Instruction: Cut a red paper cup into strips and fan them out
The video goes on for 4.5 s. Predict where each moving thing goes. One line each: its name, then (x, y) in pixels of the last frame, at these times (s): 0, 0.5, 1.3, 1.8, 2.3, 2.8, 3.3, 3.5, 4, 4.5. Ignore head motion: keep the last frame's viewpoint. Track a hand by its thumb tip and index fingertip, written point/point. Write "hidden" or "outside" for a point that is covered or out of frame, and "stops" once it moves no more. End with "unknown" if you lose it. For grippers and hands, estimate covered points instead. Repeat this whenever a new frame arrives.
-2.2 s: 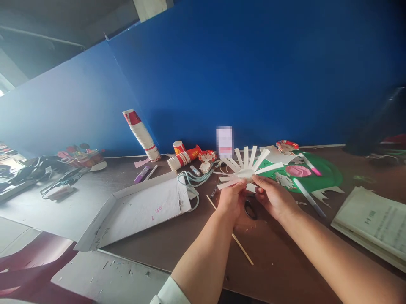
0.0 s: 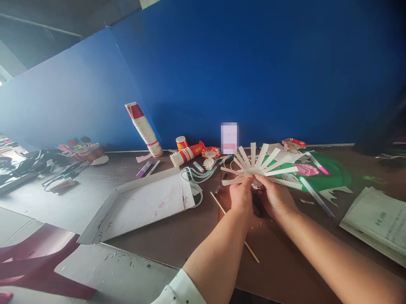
paper cup cut into fanned strips: (254, 171) (255, 171) (251, 170) (250, 169) (248, 170) (249, 170) (247, 171) (246, 171) (244, 171) (248, 171)
right hand: (255, 173)/(257, 174) (257, 172)/(258, 172) (253, 173)/(253, 174) (250, 176)/(252, 175) (252, 177)/(251, 174) (255, 174)/(253, 175) (250, 178)/(251, 180) (252, 176)/(250, 178) (251, 175)/(248, 176) (252, 176)/(253, 179)

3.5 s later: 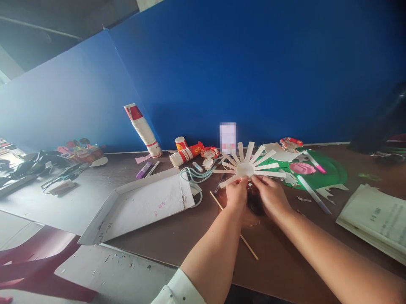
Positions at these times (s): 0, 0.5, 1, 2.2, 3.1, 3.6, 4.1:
paper cup cut into fanned strips: (245, 170) (243, 170) (247, 170) (248, 169) (257, 165) (256, 171) (259, 169)
right hand: (251, 175)/(249, 177) (250, 174)/(246, 175) (250, 175)/(252, 178) (251, 173)/(251, 176) (263, 169)/(262, 170) (263, 170)/(260, 171) (266, 169)/(262, 168)

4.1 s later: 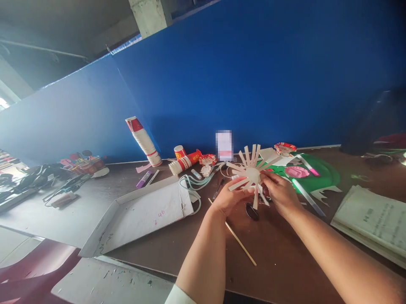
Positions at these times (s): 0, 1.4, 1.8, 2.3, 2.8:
paper cup cut into fanned strips: (253, 175) (244, 174) (243, 175) (239, 174) (219, 169)
black-handled scissors: (251, 209) (251, 209) (251, 209) (251, 209) (246, 201)
right hand: (260, 174)/(257, 173) (250, 178)/(252, 183) (252, 176)/(248, 182) (252, 175)/(248, 182) (243, 205)/(244, 203)

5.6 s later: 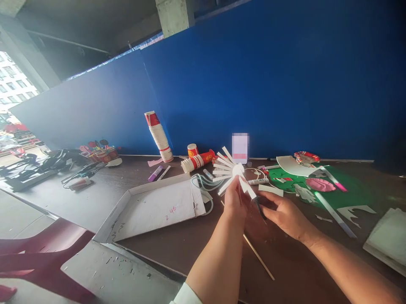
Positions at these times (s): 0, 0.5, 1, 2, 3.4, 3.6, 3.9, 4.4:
black-handled scissors: (259, 205) (259, 203) (255, 200) (253, 198) (255, 200) stops
left hand: (240, 176)/(246, 176) (246, 175)/(252, 178) (245, 176)/(247, 178) (243, 177)/(246, 179) (242, 178)/(243, 185) (243, 178)/(245, 185) stops

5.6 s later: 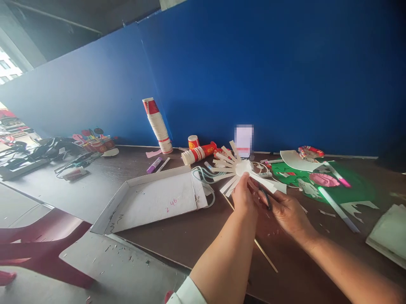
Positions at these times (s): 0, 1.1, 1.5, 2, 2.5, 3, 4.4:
black-handled scissors: (262, 195) (276, 200) (276, 200) (275, 200) (273, 196) (277, 195) (281, 195)
left hand: (246, 171)/(248, 180) (251, 172)/(249, 180) (252, 174)/(251, 182) (250, 173)/(249, 180) (249, 172)/(246, 175) (253, 173)/(249, 171) (254, 173)/(250, 171)
right hand: (259, 193)/(253, 195) (269, 191)/(270, 202) (268, 191)/(266, 198) (268, 191)/(265, 198) (268, 190)/(263, 196) (270, 188)/(278, 203) (275, 189)/(283, 200)

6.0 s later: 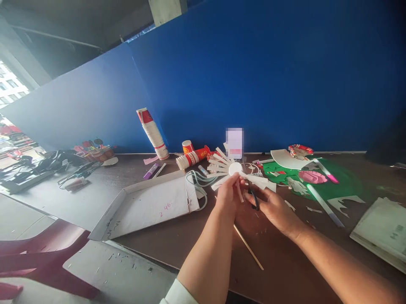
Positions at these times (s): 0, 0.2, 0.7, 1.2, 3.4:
paper cup cut into fanned strips: (235, 170) (235, 168) (236, 169) hidden (247, 170)
black-handled scissors: (252, 195) (252, 197) (252, 198) (253, 197) (267, 197)
right hand: (245, 194)/(241, 181) (244, 195)/(239, 185) (246, 195)/(240, 185) (247, 195)/(244, 186) (267, 200)/(268, 196)

